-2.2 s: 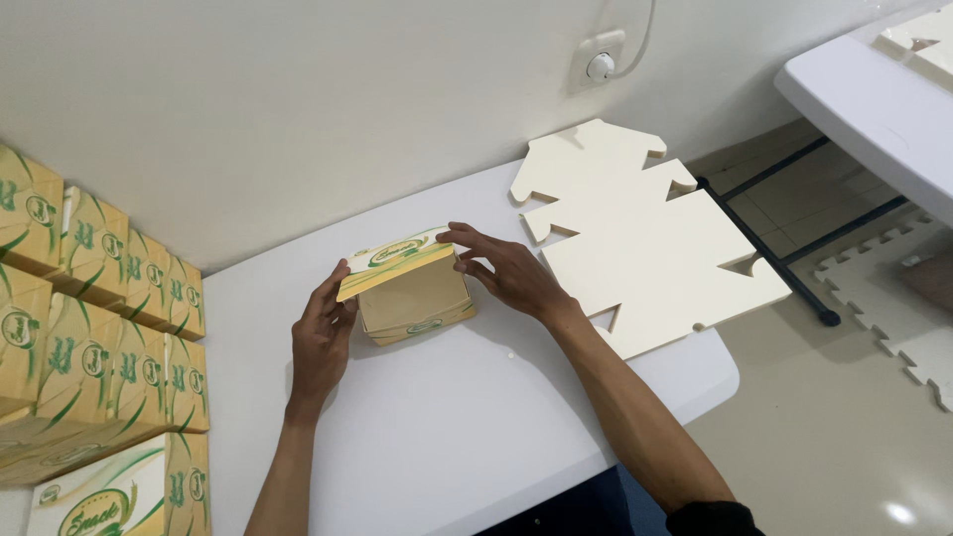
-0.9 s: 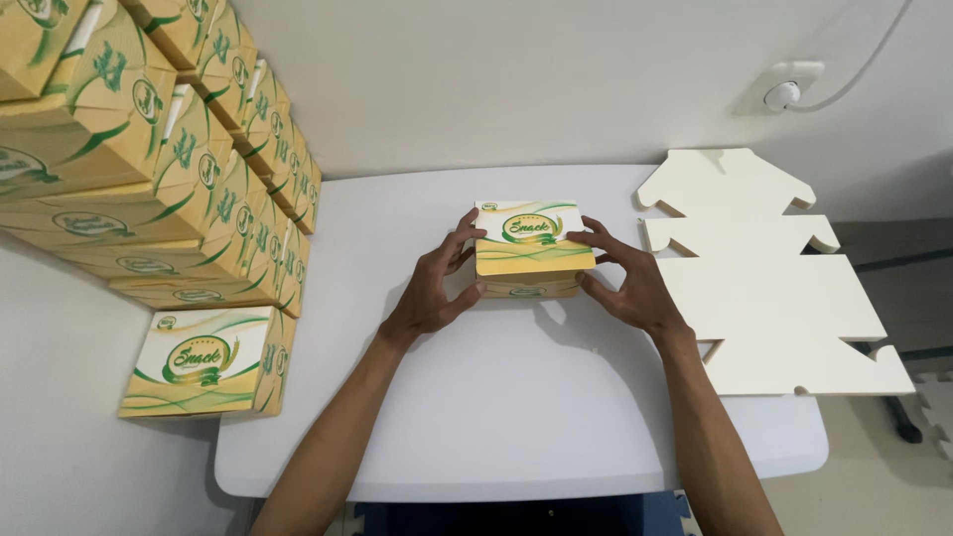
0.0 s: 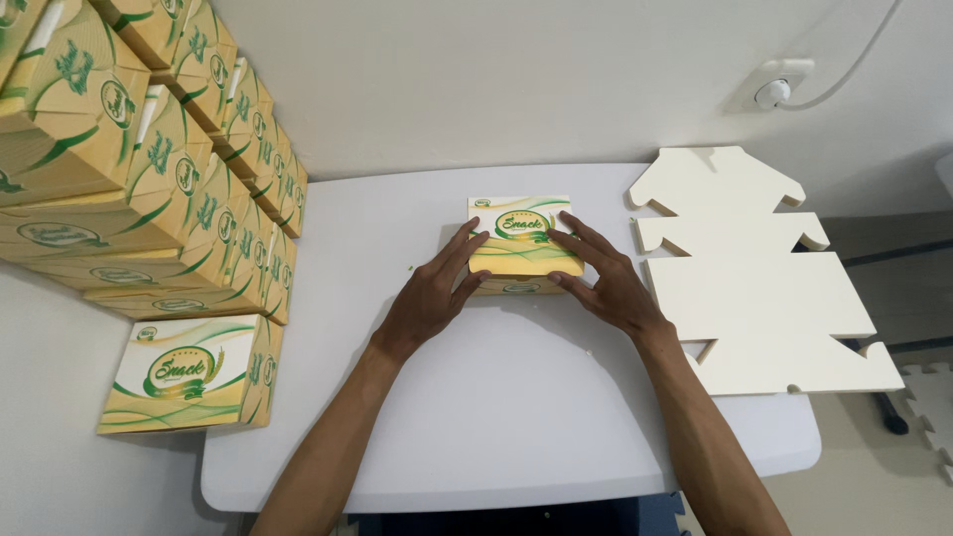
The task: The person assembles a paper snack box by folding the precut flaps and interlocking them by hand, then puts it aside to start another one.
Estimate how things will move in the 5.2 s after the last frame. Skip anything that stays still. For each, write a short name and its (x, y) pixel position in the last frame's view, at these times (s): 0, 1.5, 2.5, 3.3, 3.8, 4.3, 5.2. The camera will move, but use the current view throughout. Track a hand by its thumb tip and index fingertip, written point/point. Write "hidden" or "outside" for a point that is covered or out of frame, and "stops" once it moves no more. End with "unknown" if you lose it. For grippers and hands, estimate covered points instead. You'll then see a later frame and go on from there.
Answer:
left hand: (487, 275)/(488, 235) (482, 289)/(500, 269) (476, 285)/(493, 265) (471, 302)/(506, 262) (476, 279)/(496, 248) (484, 279)/(495, 266) (494, 269)/(475, 227)
right hand: (551, 278)/(548, 234) (542, 282)/(530, 267) (557, 283)/(548, 271) (529, 291)/(516, 280) (525, 289)/(514, 279) (518, 287)/(505, 279) (519, 287)/(505, 281)

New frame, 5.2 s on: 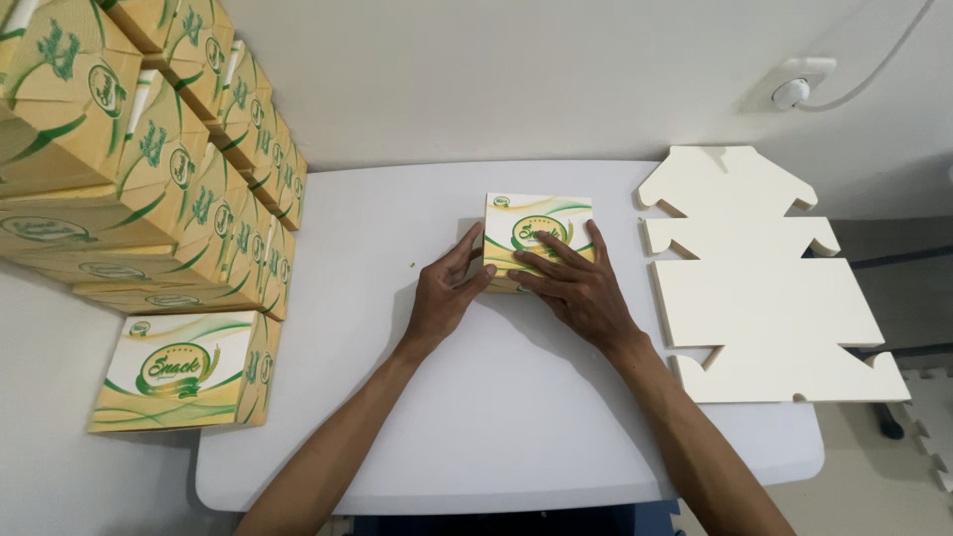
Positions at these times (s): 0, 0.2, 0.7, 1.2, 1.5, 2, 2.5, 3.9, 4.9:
yellow and green snack box: (539, 238) (539, 238) (538, 241) (541, 241) (542, 245) (415, 342) (139, 372) (149, 362) (149, 362)
precut snack box sheet: (756, 277) (756, 277) (756, 277) (756, 277) (756, 277) (756, 277) (756, 277) (772, 288) (776, 288)
left hand: (500, 269)/(481, 224) (494, 265)/(484, 226) (498, 267)/(488, 226) (493, 268)/(485, 235) (497, 266)/(491, 233) (342, 379)/(330, 332) (44, 438)/(53, 398) (418, 452)/(425, 425) (425, 443)/(430, 411)
right hand: (525, 286)/(510, 280) (524, 288)/(510, 278) (526, 287)/(513, 268) (576, 244)/(597, 214) (576, 253)/(604, 218) (523, 372)/(529, 308) (690, 335)/(721, 294) (745, 405)/(737, 388) (752, 404)/(759, 388)

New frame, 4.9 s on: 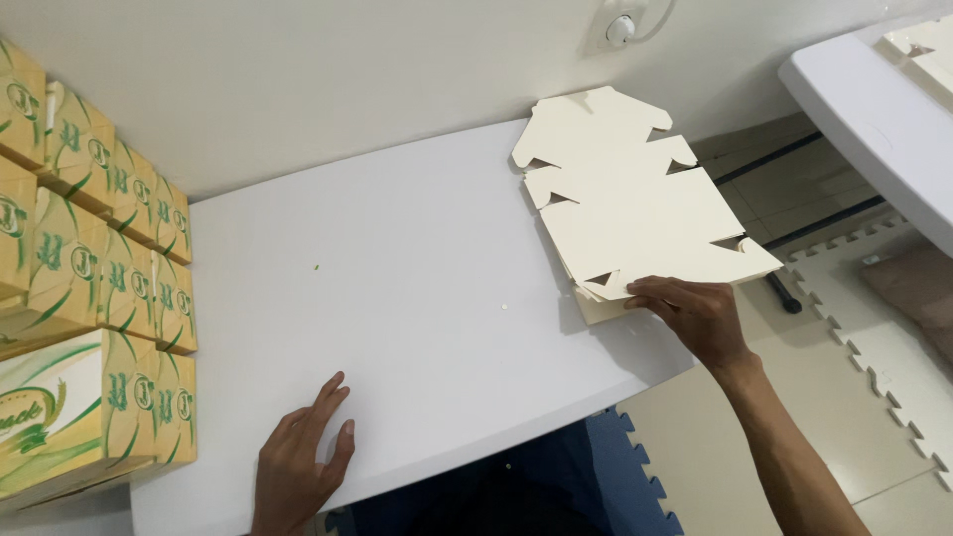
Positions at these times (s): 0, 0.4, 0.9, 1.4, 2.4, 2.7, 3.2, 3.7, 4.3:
precut snack box sheet: (633, 201) (623, 187) (520, 224) (414, 285) (421, 289) (416, 286) (391, 314) (396, 309) (423, 338)
left hand: (346, 421)/(344, 391) (348, 420)/(344, 389) (351, 418)/(338, 385) (356, 415)/(361, 390) (340, 436)/(354, 390) (412, 427)/(380, 369) (371, 358)/(302, 329) (323, 329)/(327, 289) (359, 291)/(382, 259)
right hand: (632, 306)/(632, 290) (645, 273)/(646, 261) (461, 321)/(458, 312) (367, 416)/(378, 404) (506, 272)/(512, 242) (493, 310)/(493, 279) (435, 422)/(421, 412) (489, 356)/(493, 312) (515, 448)/(499, 437)

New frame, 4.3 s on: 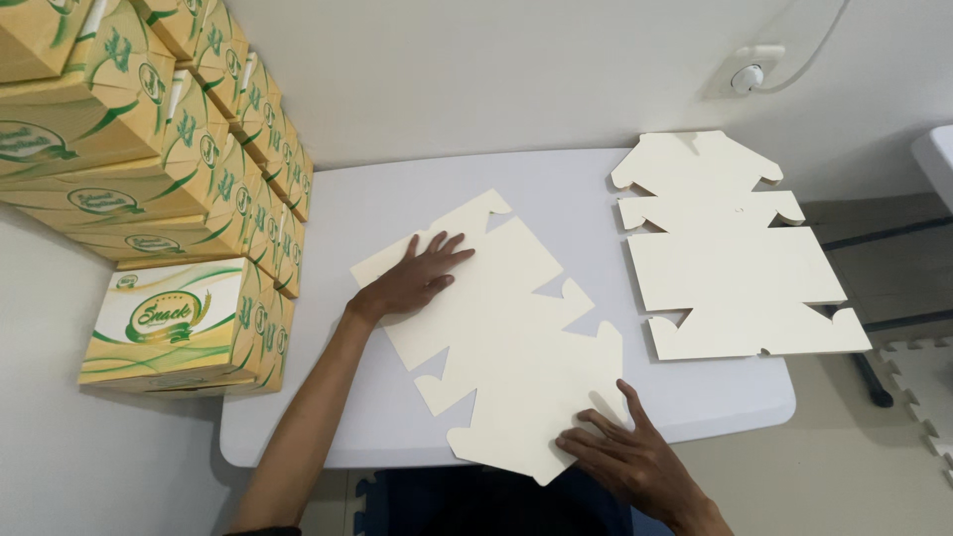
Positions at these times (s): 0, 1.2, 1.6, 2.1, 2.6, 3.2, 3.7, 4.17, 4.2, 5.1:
precut snack box sheet: (499, 331) (495, 325) (497, 364) (498, 358) (499, 297) (505, 239) (498, 283) (492, 280) (492, 280) (498, 286)
left hand: (447, 275)/(473, 251) (414, 413)/(471, 346) (424, 380)/(457, 368) (435, 390)/(448, 354) (440, 348)/(411, 283) (425, 313)/(377, 263) (424, 337)/(360, 263) (450, 326)/(368, 260) (452, 324)/(372, 260) (479, 319)/(480, 274)
right hand: (571, 454)/(559, 438) (556, 398)/(569, 362) (624, 401)/(575, 359) (566, 392)/(552, 343) (558, 329)/(590, 268) (548, 298)/(556, 259) (563, 291)/(578, 268) (557, 289)/(559, 253) (558, 290)/(548, 258) (520, 315)/(523, 269)

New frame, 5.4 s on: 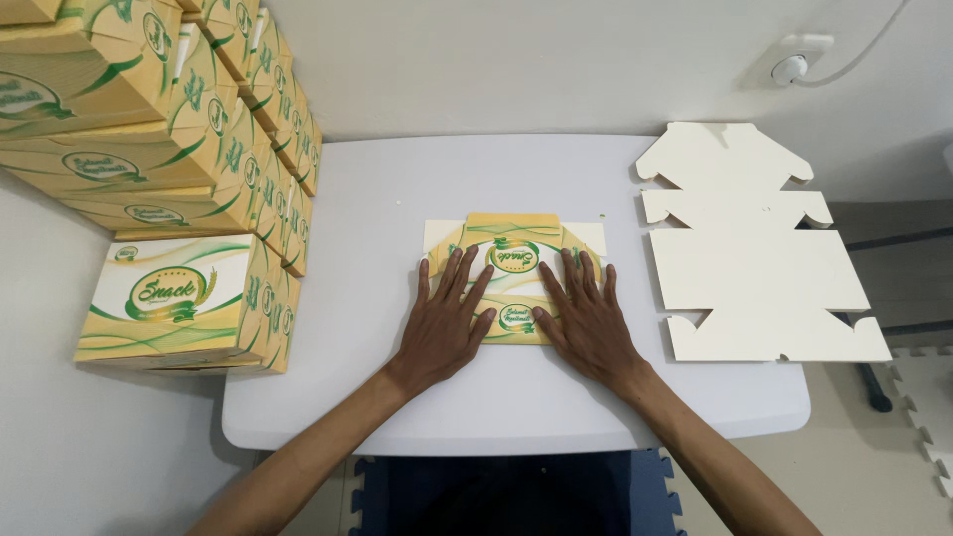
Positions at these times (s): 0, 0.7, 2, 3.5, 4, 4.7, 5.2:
precut snack box sheet: (514, 280) (514, 281) (526, 244) (533, 249) (519, 249) (519, 259) (518, 268)
left hand: (493, 311)/(494, 268) (499, 320)/(474, 236) (519, 305)/(543, 274) (475, 248)/(472, 157) (453, 261)/(469, 236) (463, 278)/(465, 216) (466, 299)/(455, 217)
right hand: (531, 310)/(538, 266) (547, 307)/(557, 242) (562, 248)/(570, 204) (591, 243)/(556, 218) (586, 270)/(536, 252) (566, 268)/(577, 248) (561, 305)/(577, 248)

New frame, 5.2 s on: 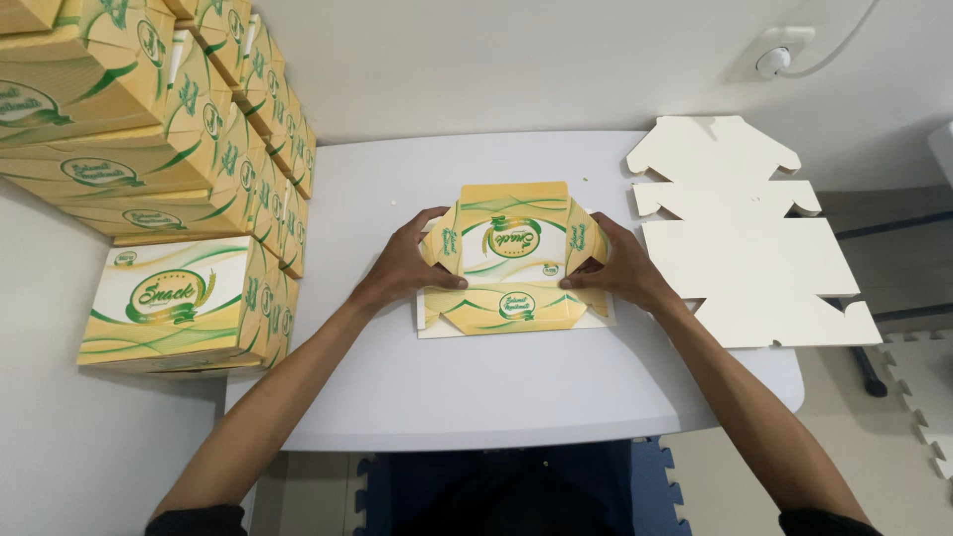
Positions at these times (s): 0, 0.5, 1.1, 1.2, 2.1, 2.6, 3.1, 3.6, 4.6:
precut snack box sheet: (514, 262) (516, 276) (515, 279) (514, 278) (518, 286) (516, 301) (517, 299) (514, 299) (518, 278)
left hand: (463, 294)/(451, 213) (458, 296)/(455, 217) (460, 293)/(474, 248) (462, 291)/(476, 255) (446, 290)/(484, 302) (457, 315)/(478, 318) (475, 335)/(491, 307) (502, 356)/(508, 306) (446, 234)/(456, 226)
right hand: (557, 297)/(572, 241) (566, 297)/(576, 270) (574, 309)/(568, 283) (569, 301)/(564, 279) (621, 249)/(557, 302) (598, 276)/(562, 317) (545, 330)/(537, 294) (531, 336)/(522, 298) (575, 299)/(551, 321)

